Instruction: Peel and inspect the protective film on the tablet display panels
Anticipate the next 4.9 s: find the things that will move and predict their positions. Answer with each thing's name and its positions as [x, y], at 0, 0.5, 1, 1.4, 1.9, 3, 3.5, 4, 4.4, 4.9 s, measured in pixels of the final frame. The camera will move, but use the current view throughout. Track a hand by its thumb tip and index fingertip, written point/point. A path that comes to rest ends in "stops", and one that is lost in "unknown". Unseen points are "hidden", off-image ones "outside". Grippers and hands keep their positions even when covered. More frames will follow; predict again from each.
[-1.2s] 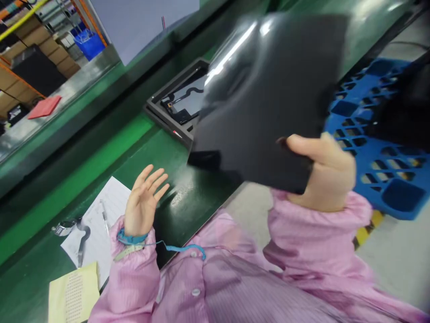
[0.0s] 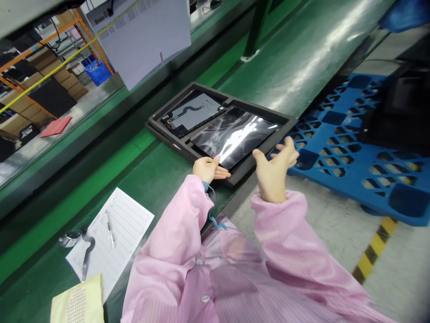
glossy black protective film sheet: [235, 137] [246, 138] [255, 146] [173, 219] [158, 212] [174, 207] [164, 215] [168, 214] [171, 201] [171, 189]
black foam tray with display panels: [218, 128] [226, 132] [222, 139] [145, 226] [124, 230] [154, 227] [151, 227] [153, 227] [155, 220] [158, 215]
black foam tray with display panels: hidden hidden hidden [209, 143] [220, 137] [228, 134] stops
left hand: [220, 156]/[219, 164] [181, 146]/[184, 149] [183, 165]/[168, 162] [120, 265]/[116, 259] [120, 289]/[113, 272] [178, 286]/[166, 266] unknown
right hand: [251, 152]/[280, 138] [262, 144]/[266, 141] [283, 177]/[286, 149] [204, 219]/[204, 182] [219, 179]/[223, 175] unknown

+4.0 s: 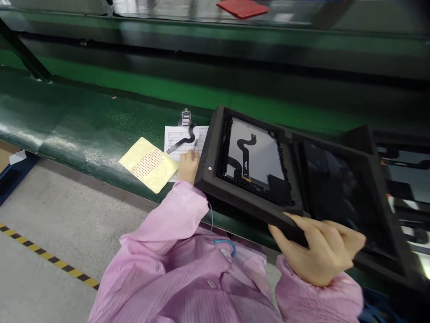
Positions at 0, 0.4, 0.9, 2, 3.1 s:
glossy black protective film sheet: [346, 199] [335, 190] [340, 179] [349, 175] [281, 127]
black foam tray with display panels: [299, 184] [291, 179] [301, 181] stops
left hand: [196, 154]/[191, 148] [173, 171]/[181, 162] [316, 212]/[311, 181] [367, 174]/[333, 140] [250, 147]/[240, 119]
right hand: [283, 219]/[284, 216] [252, 216]/[255, 213] [287, 193]/[305, 178] unknown

